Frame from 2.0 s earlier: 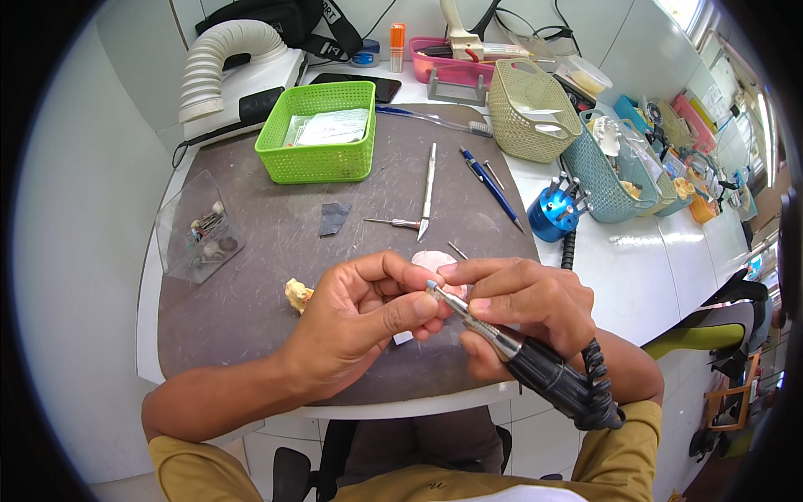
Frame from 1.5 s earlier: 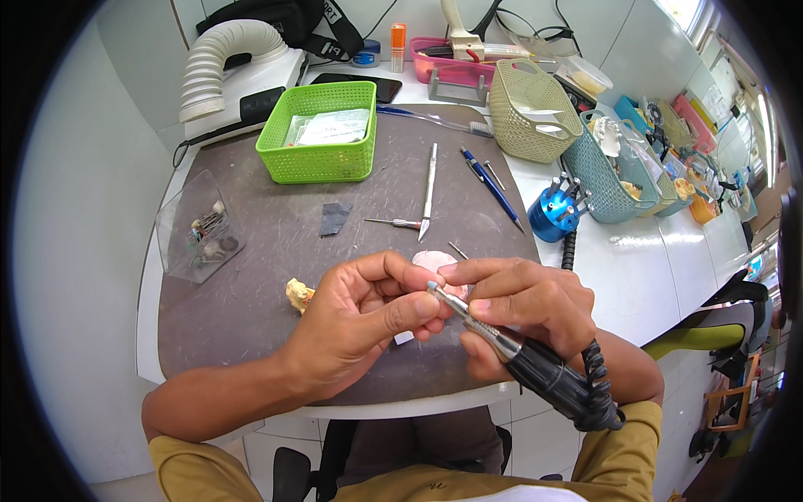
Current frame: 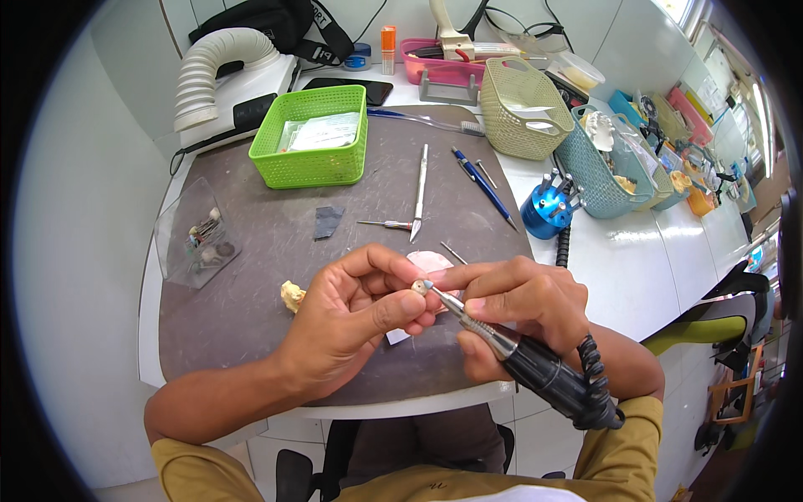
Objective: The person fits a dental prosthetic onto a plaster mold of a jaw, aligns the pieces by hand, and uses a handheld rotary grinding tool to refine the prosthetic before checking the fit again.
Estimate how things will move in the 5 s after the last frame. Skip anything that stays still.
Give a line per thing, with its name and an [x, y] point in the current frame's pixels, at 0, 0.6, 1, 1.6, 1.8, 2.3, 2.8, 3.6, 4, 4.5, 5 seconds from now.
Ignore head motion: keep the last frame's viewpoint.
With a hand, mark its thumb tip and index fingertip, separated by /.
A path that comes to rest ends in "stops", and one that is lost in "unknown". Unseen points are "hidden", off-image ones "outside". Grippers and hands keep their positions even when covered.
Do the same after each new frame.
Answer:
left hand: [413, 297]/[413, 275] [416, 292]/[410, 276] [415, 289]/[410, 276] [414, 288]/[411, 270] [417, 295]/[410, 268] [422, 312]/[404, 275] [423, 314]/[396, 284] [415, 309]/[403, 287] [418, 306]/[410, 276] [420, 310]/[400, 283] [418, 308]/[400, 283]

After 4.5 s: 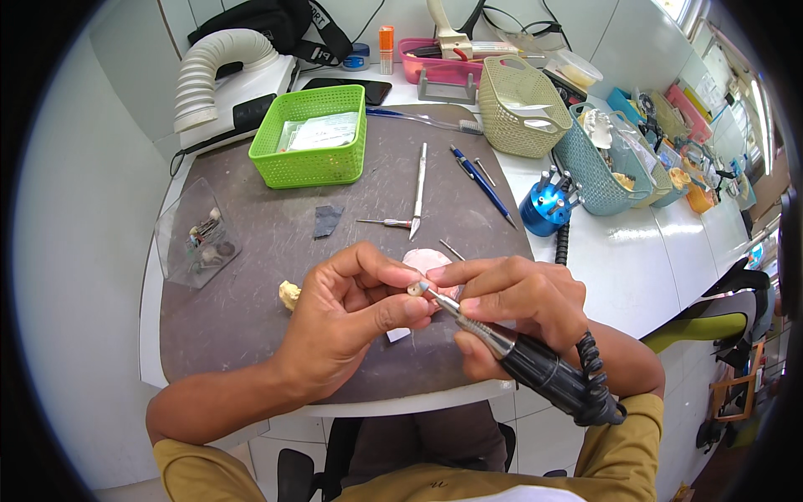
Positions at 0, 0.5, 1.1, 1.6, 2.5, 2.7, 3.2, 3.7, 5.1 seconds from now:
black and silver rotary grinding tool: [523, 356] [522, 357] [523, 356] [521, 357] [523, 359] [522, 357] [534, 347] [528, 353] [460, 208]
small dental crown: [414, 289] [413, 288] [413, 288] [414, 289] [413, 289] [415, 289] [416, 283] [416, 281] [374, 214]
left hand: [419, 307]/[399, 280] [417, 305]/[398, 280] [414, 300]/[402, 281] [415, 302]/[397, 279] [416, 306]/[402, 278] [419, 309]/[404, 282] [416, 296]/[417, 268] [407, 289]/[418, 261] [375, 224]/[365, 177]
right hand: [448, 337]/[467, 300] [446, 337]/[465, 300] [446, 334]/[467, 299] [445, 335]/[464, 300] [446, 340]/[464, 303] [447, 339]/[462, 304] [462, 328]/[478, 288] [455, 334]/[470, 300] [464, 238]/[485, 208]

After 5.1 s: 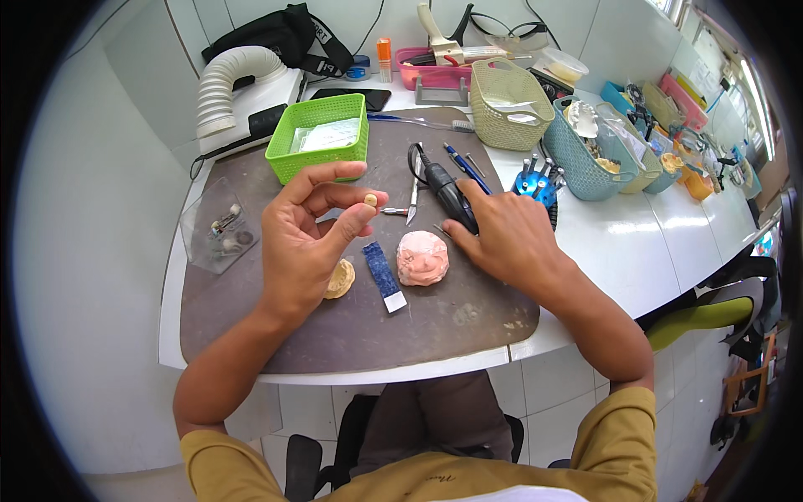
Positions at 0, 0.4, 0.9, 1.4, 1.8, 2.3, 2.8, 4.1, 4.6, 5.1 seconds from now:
black and silver rotary grinding tool: [452, 198] [442, 184] stops
small dental crown: [370, 200] [381, 220] [419, 184] [421, 193] [404, 223] [409, 230] stops
yellow plaster jaw mold: [338, 280] [338, 280] [323, 282] [393, 210] [385, 229] [392, 234] stops
left hand: [371, 207]/[363, 169] [383, 221]/[382, 178] [310, 294]/[306, 257] [386, 203]/[393, 183] [390, 241]/[393, 185] [401, 261]/[394, 193] [403, 265]/[394, 195] stops
right hand: [457, 225]/[475, 197] [399, 235]/[393, 212] [429, 189]/[422, 178] [428, 197]/[428, 184] [414, 225]/[416, 218] [418, 230]/[417, 226] [418, 227]/[415, 223] [420, 230]/[414, 239] [418, 233]/[412, 241] [418, 225]/[415, 233]

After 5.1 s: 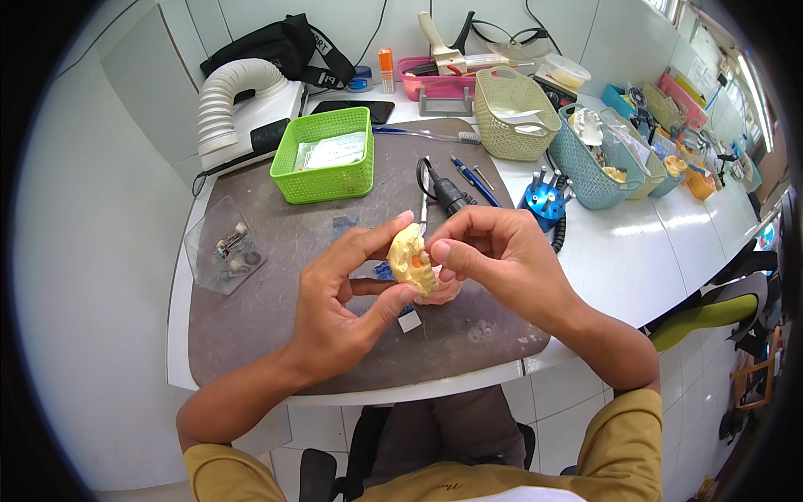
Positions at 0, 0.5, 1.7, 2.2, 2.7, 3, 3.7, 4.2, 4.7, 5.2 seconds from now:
small dental crown: [425, 255] [423, 258] [378, 214] [384, 213] [396, 217] [398, 218] [403, 223] stops
yellow plaster jaw mold: [408, 260] [408, 262] [372, 226] [376, 225] [386, 229] stops
pink plaster jaw mold: [442, 289] [442, 289] [446, 221] [460, 199] [430, 231] [425, 238] stops
left hand: [415, 291]/[407, 211] [415, 295]/[407, 213] [380, 243]/[365, 182] [392, 255]/[365, 185] [396, 259]/[374, 194] [397, 262]/[376, 197] [401, 269]/[381, 198] [400, 277]/[377, 198] stops
right hand: [433, 246]/[428, 252] [428, 256]/[428, 260] [462, 245]/[440, 176] [487, 178]/[442, 181] [448, 264]/[433, 195] [445, 274]/[427, 200] [440, 280]/[423, 204] stops

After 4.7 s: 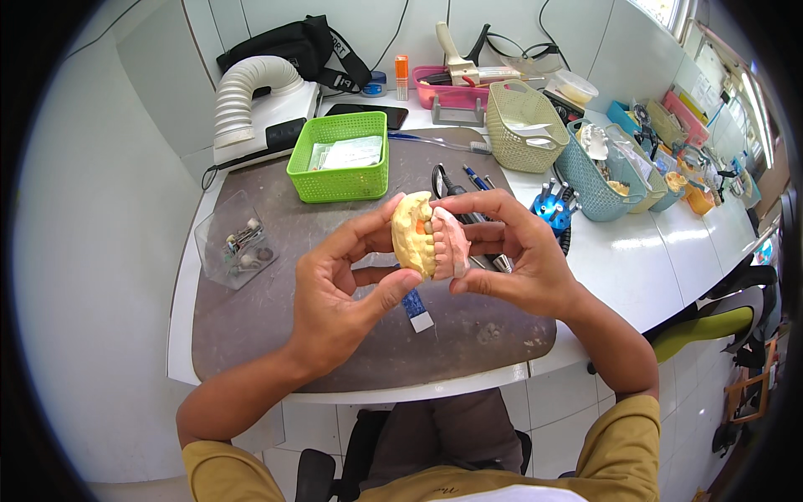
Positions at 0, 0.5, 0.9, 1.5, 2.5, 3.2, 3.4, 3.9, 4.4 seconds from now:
small dental crown: [428, 226] [424, 225] [427, 229] [417, 222] [409, 238] [409, 244] hidden hidden hidden
yellow plaster jaw mold: [412, 235] [408, 233] [409, 236] [403, 231] [398, 249] [407, 258] [413, 253] [437, 253] [446, 275]
pink plaster jaw mold: [449, 243] [446, 241] [448, 246] [439, 238] [431, 234] [429, 232] [432, 229] [398, 246] [411, 259]
left hand: [421, 277]/[399, 199] [418, 276]/[396, 196] [421, 277]/[396, 199] [419, 270]/[389, 193] [426, 285]/[384, 209] [436, 288]/[376, 223] [441, 302]/[406, 206] [427, 294]/[409, 222] [402, 292]/[416, 228]
right hand: [453, 288]/[447, 206] [453, 285]/[444, 205] [451, 291]/[445, 209] [447, 273]/[444, 208] [444, 279]/[442, 222] [440, 277]/[443, 214] [442, 278]/[445, 206] [441, 296]/[431, 215] [436, 306]/[425, 220]

